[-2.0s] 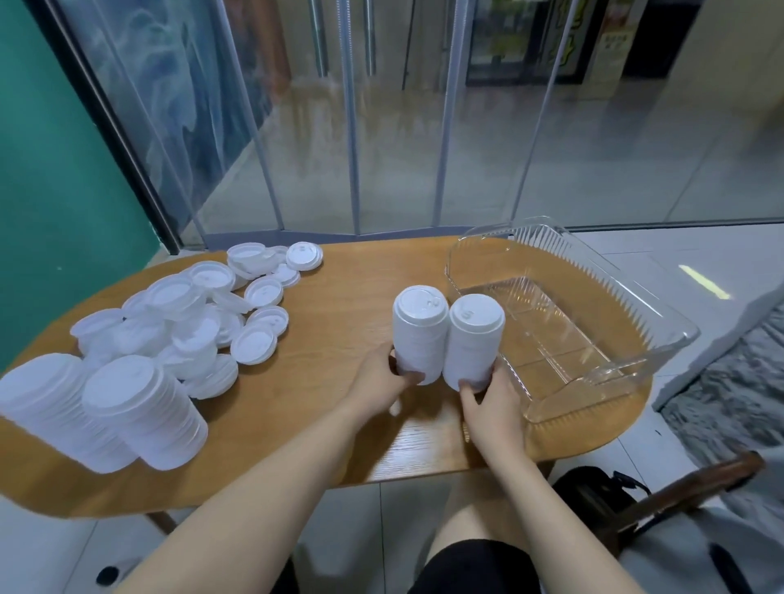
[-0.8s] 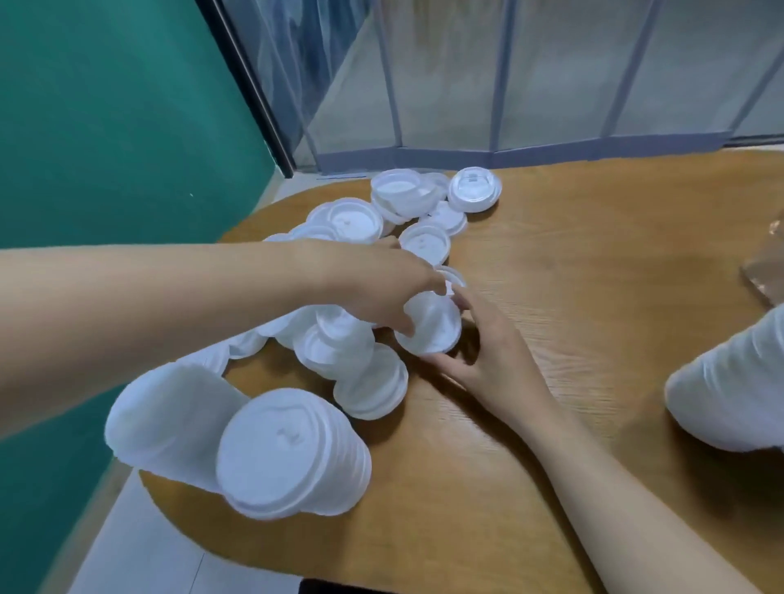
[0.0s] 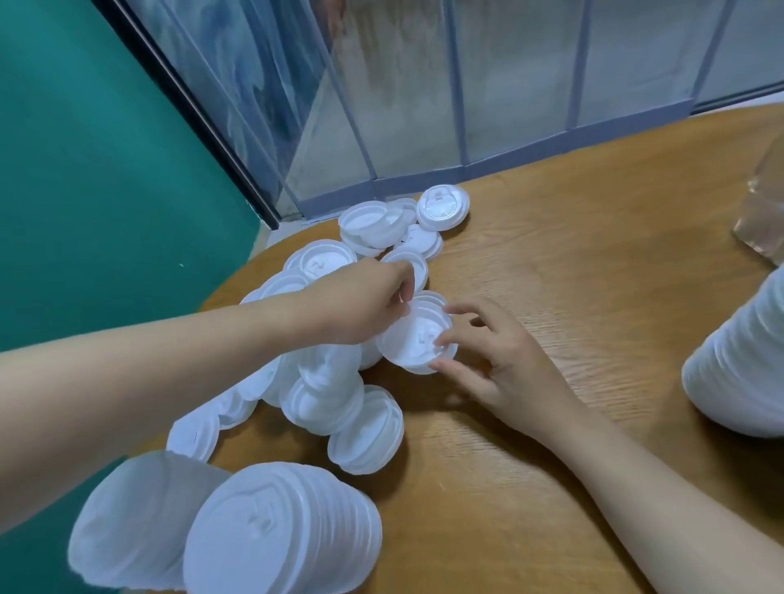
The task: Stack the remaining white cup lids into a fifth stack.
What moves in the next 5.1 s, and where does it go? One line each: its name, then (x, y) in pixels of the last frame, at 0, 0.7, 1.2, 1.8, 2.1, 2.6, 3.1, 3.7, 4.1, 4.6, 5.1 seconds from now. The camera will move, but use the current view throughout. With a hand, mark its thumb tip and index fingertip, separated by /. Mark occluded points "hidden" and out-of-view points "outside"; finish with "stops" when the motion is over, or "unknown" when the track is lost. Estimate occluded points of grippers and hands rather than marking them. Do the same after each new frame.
white cup lid: (414, 336) (437, 298) (468, 277) (533, 285) (524, 290) (524, 296) hidden hidden hidden hidden hidden
white cup lid: hidden (446, 323) (463, 347) (466, 342) (467, 343) (484, 272) (509, 282) (509, 299) (513, 299) (502, 302) (503, 301)
left hand: (407, 305)/(404, 299) (457, 297)/(437, 283) (445, 288)/(428, 308) (477, 365)/(487, 290) (479, 377)/(500, 304) (496, 298)/(501, 252) (503, 302)/(492, 259) (506, 325)/(515, 273) (510, 326)/(525, 272) (498, 324)/(517, 269) (499, 327)/(517, 272)
right hand: (434, 358)/(440, 350) (474, 314)/(460, 318) (474, 303)/(494, 255) (511, 302)/(545, 279) (508, 307)/(549, 278) (496, 322)/(535, 282) (494, 326)/(526, 277) (490, 333)/(526, 272) (496, 331)/(527, 272) (498, 328)/(518, 279) (498, 327)/(516, 277)

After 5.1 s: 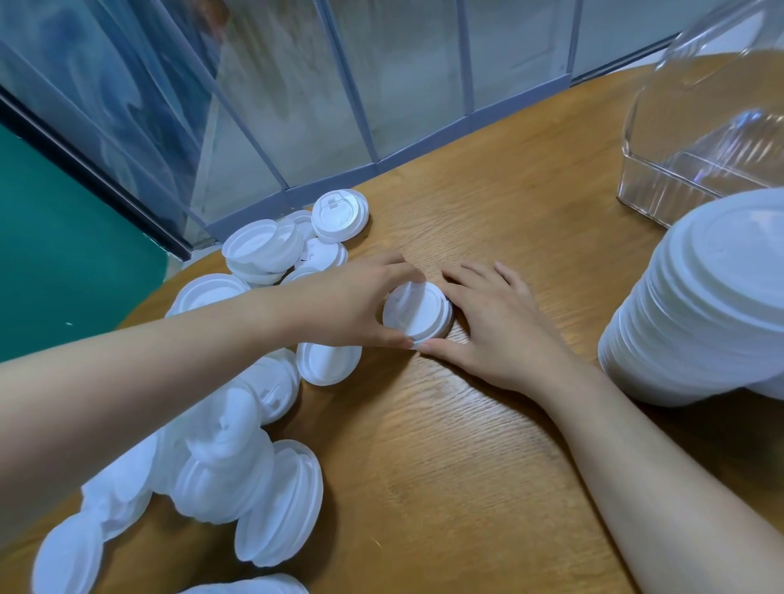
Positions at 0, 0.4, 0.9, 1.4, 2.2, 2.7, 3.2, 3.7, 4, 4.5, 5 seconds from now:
white cup lid: (328, 359) (332, 353) (368, 293) (411, 281) (410, 301) (393, 319) (393, 319) (393, 319) (393, 319) (393, 319) hidden
white cup lid: (299, 278) (299, 278) (299, 278) (299, 278) (299, 278) (304, 297) (315, 285) (315, 286) (317, 283) (314, 260) (386, 294)
white cup lid: hidden hidden hidden hidden hidden hidden hidden (331, 288) (337, 292) (344, 305) (344, 302)
left hand: (415, 341)/(425, 275) (348, 402)/(358, 324) (381, 345)/(380, 260) (426, 314)/(407, 260) (417, 334)/(409, 276) (327, 303)/(308, 256) (336, 324)/(330, 244) (344, 323)/(325, 253) (352, 312)/(328, 248) (343, 303)/(325, 237) (393, 319)/(386, 263)
right hand: (412, 344)/(426, 280) (418, 341)/(428, 286) (415, 340)/(429, 283) (420, 336)/(422, 279) (411, 336)/(429, 283) (410, 344)/(424, 294) (383, 351)/(418, 307) (386, 354)/(412, 316) (386, 354)/(413, 318) (384, 354)/(412, 318) (390, 362)/(397, 298)

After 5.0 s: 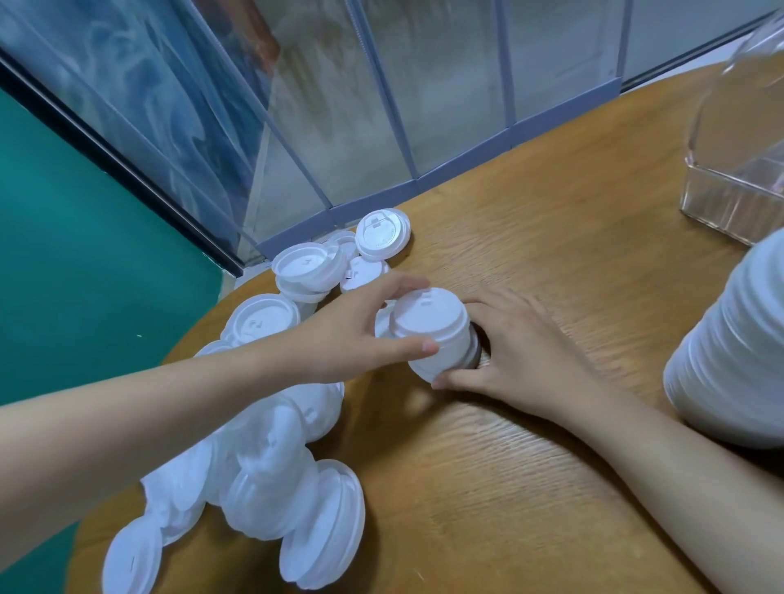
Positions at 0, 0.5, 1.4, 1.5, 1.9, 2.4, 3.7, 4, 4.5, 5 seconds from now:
white cup lid: (429, 317) (435, 339) (438, 342) (438, 343) (438, 343) (438, 343) hidden hidden hidden hidden
white cup lid: (385, 321) (385, 321) (385, 321) (385, 321) (372, 321) (385, 292) (439, 335) (440, 337) (445, 326) (445, 326)
left hand: (436, 342)/(428, 284) (435, 374)/(436, 302) (435, 380)/(445, 303) (421, 375)/(435, 294) (384, 361)/(404, 295) (413, 325)/(398, 262) (443, 362)/(443, 305) (450, 358)/(441, 310) (398, 264)/(370, 198) (399, 242)/(375, 206)
right hand: (433, 385)/(439, 319) (428, 388)/(440, 323) (433, 387)/(440, 322) (434, 385)/(441, 322) (435, 383)/(444, 322) (434, 381)/(442, 325) (434, 387)/(445, 323) (433, 380)/(445, 326) (436, 368)/(452, 318) (435, 364)/(452, 315)

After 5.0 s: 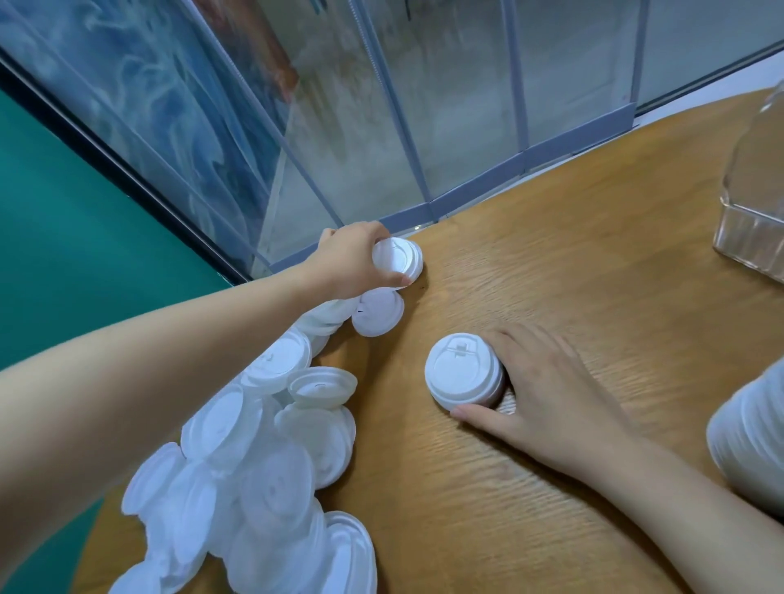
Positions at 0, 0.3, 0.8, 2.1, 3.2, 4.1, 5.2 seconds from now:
white cup lid: (396, 261) (434, 319) (461, 361) (463, 365) (463, 365) (463, 365) hidden
white cup lid: hidden (398, 263) (398, 263) (402, 258) (390, 329) (436, 338) (469, 366)
left hand: (413, 275)/(390, 238) (442, 346)/(436, 289) (471, 387)/(463, 326) (429, 278)/(397, 236) (412, 366)/(402, 287) (448, 376)/(427, 313) (457, 404)/(456, 326)
right hand: (453, 411)/(470, 355) (454, 410)/(467, 349) (455, 411)/(480, 324) (452, 406)/(465, 344) (455, 407)/(464, 343) (459, 408)/(470, 350) (452, 417)/(465, 340)

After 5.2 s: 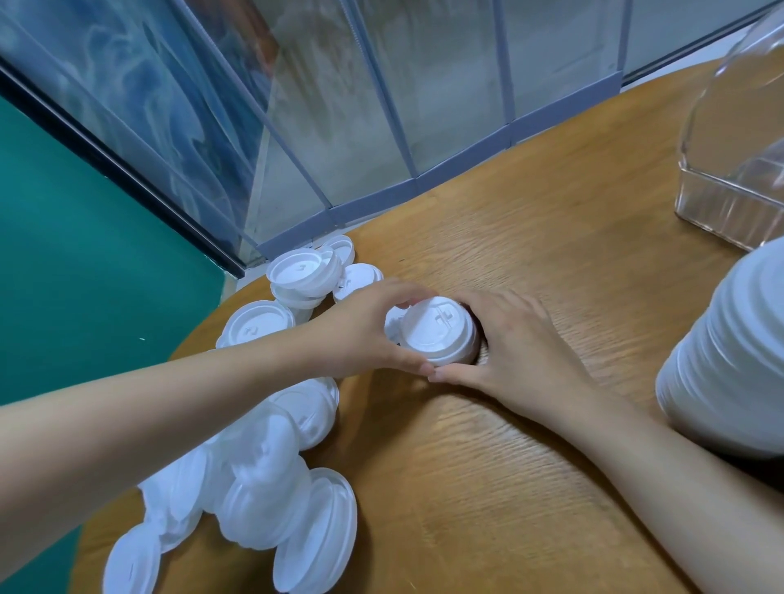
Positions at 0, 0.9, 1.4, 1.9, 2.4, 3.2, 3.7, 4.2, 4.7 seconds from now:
white cup lid: (396, 323) (377, 309) (387, 283) (404, 319) (422, 323) (438, 327) stops
left hand: (432, 366)/(432, 294) (388, 346)/(410, 274) (406, 325)/(387, 260) (420, 350)/(408, 300) (425, 357)/(421, 292) (436, 333)/(434, 305) (424, 308)/(422, 297) (316, 280)/(284, 227) (325, 279)/(317, 226)

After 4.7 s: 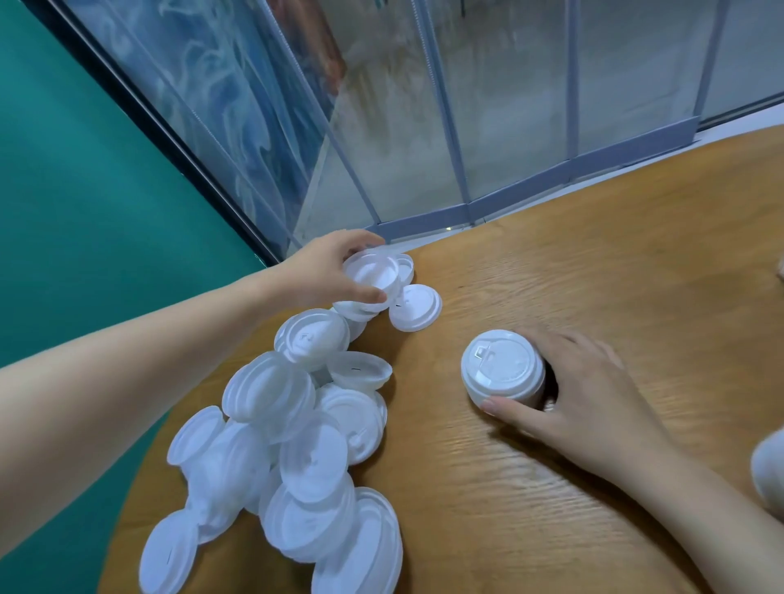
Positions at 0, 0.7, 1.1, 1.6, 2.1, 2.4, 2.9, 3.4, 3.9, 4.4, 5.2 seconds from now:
white cup lid: (371, 272) (501, 331) (501, 349) (503, 356) (502, 359) (502, 362) (499, 360) (499, 360) (499, 360) (499, 360) hidden
white cup lid: (380, 290) (380, 290) (380, 290) (380, 290) (380, 290) (380, 290) (377, 288) (376, 286) (398, 315) (443, 313) (497, 355)
white cup lid: hidden hidden hidden hidden hidden hidden hidden hidden (401, 326) (425, 354) (425, 354)
left hand: (387, 297)/(384, 244) (496, 373)/(479, 303) (498, 387)/(494, 316) (489, 389)/(501, 320) (485, 388)/(499, 318) (488, 371)/(498, 328) (427, 293)/(423, 258) (400, 293)/(386, 252) (413, 313)/(410, 269) (448, 340)/(407, 296) (477, 389)/(475, 318)
right hand: (485, 407)/(500, 345) (485, 403)/(501, 354) (483, 400)/(499, 348) (483, 407)/(499, 337) (485, 410)/(501, 338) (485, 413)/(498, 340) (487, 397)/(502, 334) (486, 395)/(503, 329) (487, 393)/(501, 334) (486, 393)/(498, 341) (481, 403)/(495, 332)

